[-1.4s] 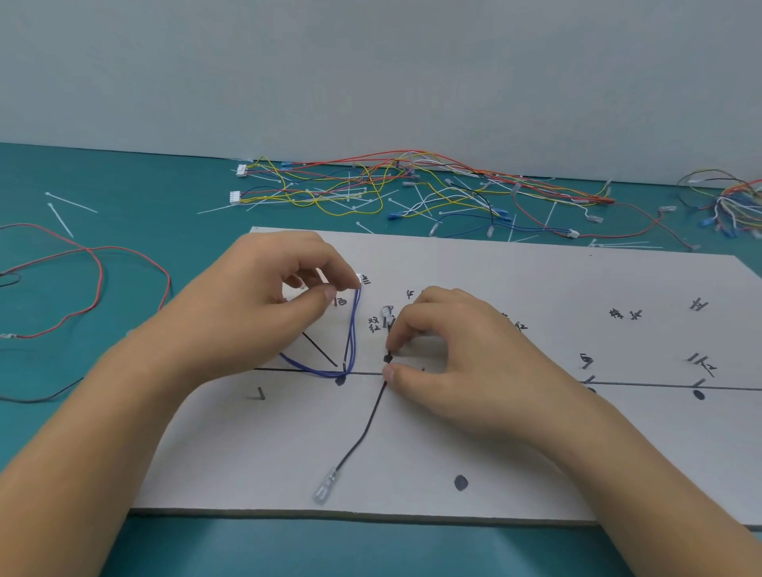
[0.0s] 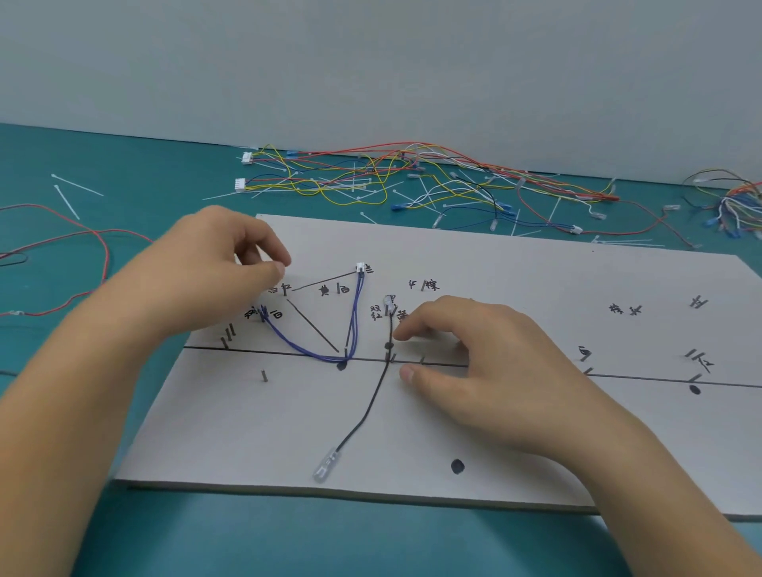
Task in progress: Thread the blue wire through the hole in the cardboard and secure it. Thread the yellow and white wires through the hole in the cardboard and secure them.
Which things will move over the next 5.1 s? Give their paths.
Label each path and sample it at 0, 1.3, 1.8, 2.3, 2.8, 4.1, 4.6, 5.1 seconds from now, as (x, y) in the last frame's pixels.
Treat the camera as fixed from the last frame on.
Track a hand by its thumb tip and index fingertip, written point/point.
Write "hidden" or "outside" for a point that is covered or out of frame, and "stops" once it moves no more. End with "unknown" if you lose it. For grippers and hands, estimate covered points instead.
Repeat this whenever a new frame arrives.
yellow and white wire pair: (446, 195) (446, 195) (446, 195) (446, 195) (433, 195) (482, 215) (484, 306) (475, 358)
left hand: (277, 261)/(289, 267) (351, 311)/(348, 314) (360, 321)/(361, 328) (356, 300)/(357, 312) (350, 280)/(353, 292) (359, 271)/(364, 282) (360, 264)/(371, 267) (375, 213)/(388, 213)
right hand: (406, 366)/(399, 335) (403, 370)/(394, 349) (405, 354)/(393, 336) (471, 210)/(454, 207) (437, 197)/(430, 202) (475, 197)/(477, 196) (447, 264)/(443, 262) (432, 280)/(429, 284)

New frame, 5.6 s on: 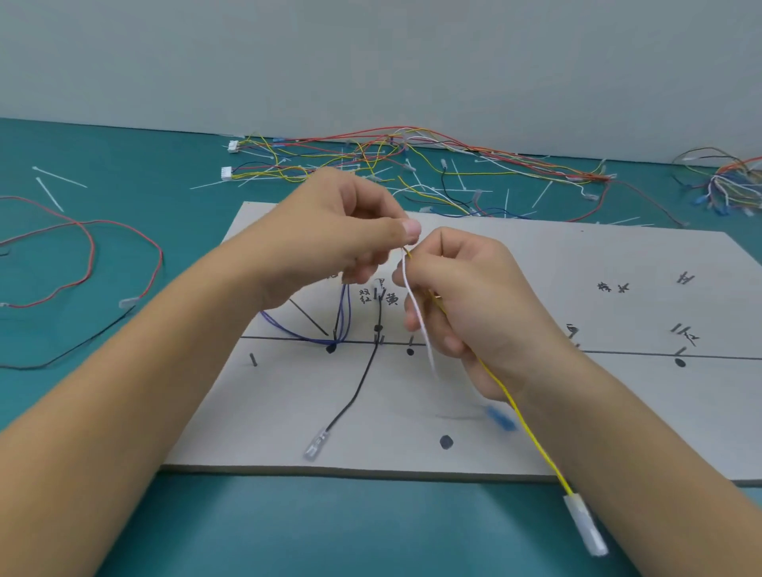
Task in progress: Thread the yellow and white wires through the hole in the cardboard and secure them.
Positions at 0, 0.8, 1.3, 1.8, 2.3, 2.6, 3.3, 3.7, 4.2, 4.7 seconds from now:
yellow and white wire pair: (435, 309) (381, 317) (349, 288) (312, 261) (319, 266) (311, 282) (304, 297) (306, 309) (308, 313) (307, 324)
left hand: (411, 235)/(397, 249) (354, 247)/(369, 230) (316, 236)/(335, 215) (324, 250)/(318, 243) (332, 251)/(328, 254) (322, 261)/(328, 265) (325, 284)/(328, 272) (328, 296)/(332, 273) (332, 305)/(329, 273) (322, 309)/(321, 286)
right hand: (408, 280)/(408, 277) (376, 282)/(371, 301) (378, 286)/(373, 268) (374, 303)/(368, 301) (390, 294)/(378, 291) (384, 311)/(370, 308) (348, 338)/(342, 331) (335, 351)/(332, 336) (346, 358)/(350, 333) (345, 373)/(350, 361)

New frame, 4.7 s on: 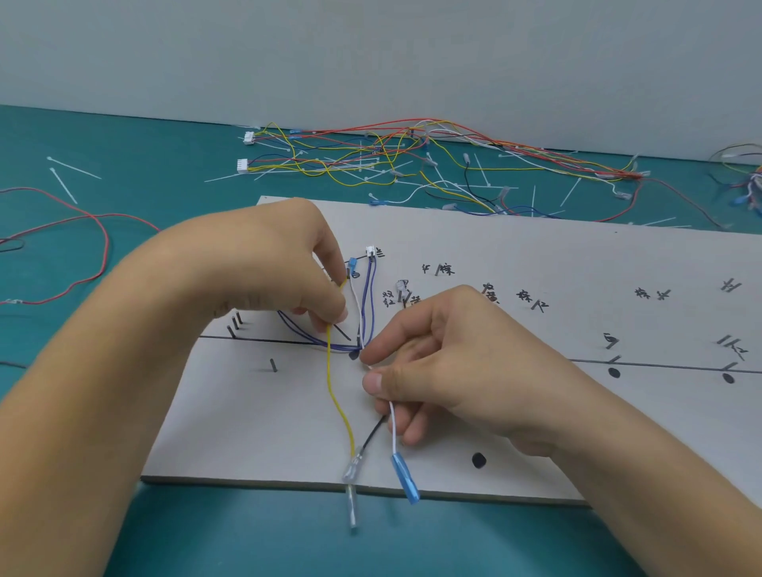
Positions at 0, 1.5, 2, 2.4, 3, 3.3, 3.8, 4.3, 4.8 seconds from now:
yellow and white wire pair: (339, 335) (351, 358) (357, 361) (361, 344) (356, 340) (356, 339) (353, 329) (348, 327) (345, 325)
left hand: (345, 313)/(343, 287) (346, 338)/(361, 332) (341, 339)/(355, 333) (345, 342)/(348, 342) (333, 426)/(334, 340) (261, 468)/(309, 418) (219, 430)/(249, 408) (252, 307)/(248, 292) (259, 295)/(261, 289)
right hand: (371, 383)/(376, 370) (379, 394)/(366, 375) (361, 369)/(361, 388) (357, 330)/(344, 386) (361, 373)/(347, 388) (365, 362)/(354, 383) (364, 341)/(357, 340) (349, 334)/(368, 341) (350, 335)/(370, 347)

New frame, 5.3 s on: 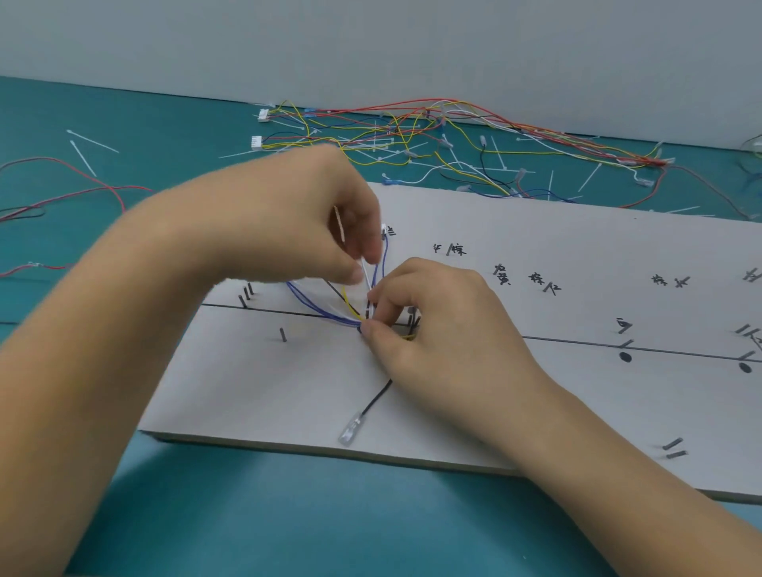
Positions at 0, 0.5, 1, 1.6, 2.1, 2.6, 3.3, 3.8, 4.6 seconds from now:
yellow and white wire pair: (355, 310) (372, 321) (399, 322) (418, 325) (419, 324) (418, 323) (415, 324) (378, 322) (373, 323)
left hand: (363, 271)/(374, 260) (359, 305)/(377, 308) (388, 322)/(383, 318) (408, 326)/(396, 312) (407, 327)/(386, 307) (408, 327)/(386, 306) (408, 329)/(385, 307) (379, 256)/(365, 259) (341, 220)/(347, 227)
right hand: (370, 322)/(384, 336) (399, 325)/(402, 330) (437, 309)/(456, 313) (447, 294)/(465, 294) (444, 252)/(428, 248) (436, 256)/(409, 249) (425, 274)/(416, 256) (443, 262)/(422, 266) (439, 268)/(422, 269)

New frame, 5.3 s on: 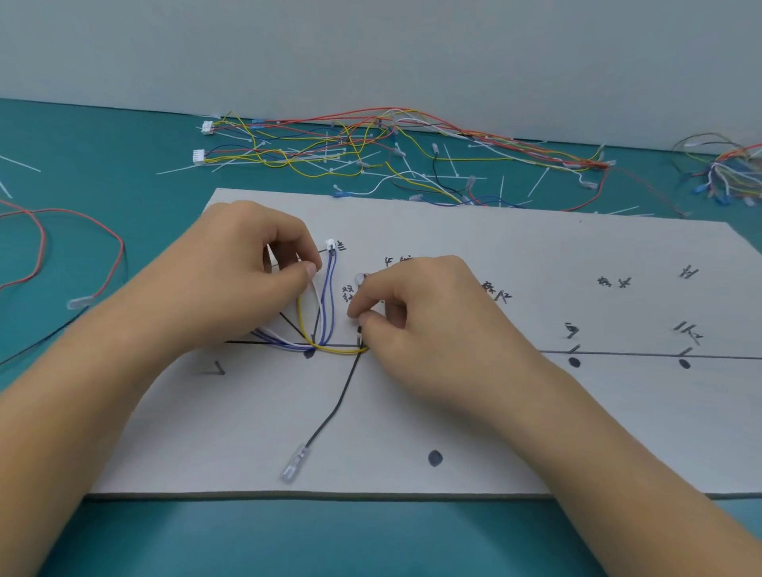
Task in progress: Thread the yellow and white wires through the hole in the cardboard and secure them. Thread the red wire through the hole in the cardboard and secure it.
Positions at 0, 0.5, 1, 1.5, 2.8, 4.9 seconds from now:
red wire with blue terminal: (407, 109) (407, 109) (407, 109) (414, 106) (446, 237) (484, 325)
left hand: (305, 262)/(316, 273) (306, 262)/(317, 274) (308, 263)/(316, 274) (316, 116)/(321, 108) (360, 251)/(363, 253) (242, 244)/(248, 252)
right hand: (370, 311)/(350, 316) (371, 312)/(350, 320) (370, 310)/(349, 318) (374, 308)/(359, 320) (489, 198)/(499, 166) unknown

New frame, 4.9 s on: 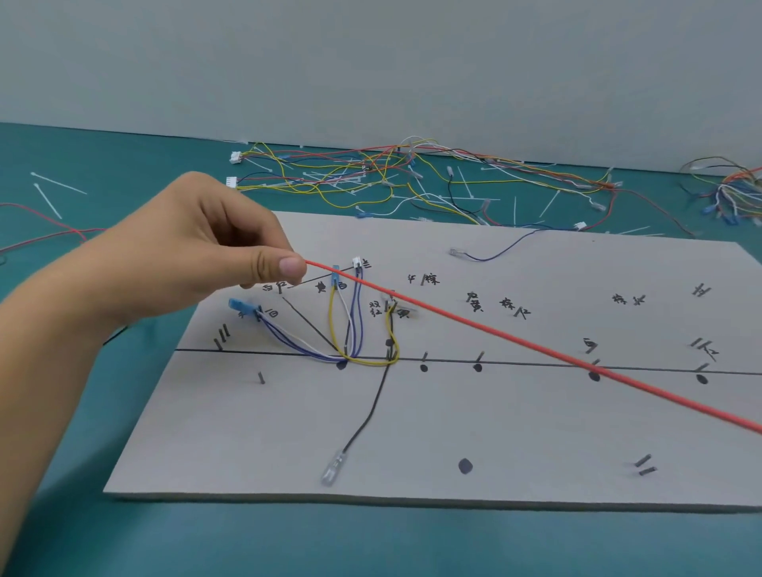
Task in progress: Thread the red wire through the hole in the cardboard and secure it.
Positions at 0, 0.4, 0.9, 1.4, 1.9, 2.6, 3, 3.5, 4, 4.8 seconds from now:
red wire with blue terminal: (512, 338) (470, 393) (444, 385) (407, 366) (409, 360) (403, 376) (415, 364) (443, 361) (447, 361) (453, 360)
left hand: (293, 263)/(290, 269) (249, 294)/(251, 292) (224, 294)/(239, 280) (211, 299)/(221, 278) (212, 307)/(224, 280) (209, 331)/(218, 299) (217, 310)/(220, 280) (348, 338)/(353, 321) (357, 350)/(372, 347) (395, 353)/(402, 357)

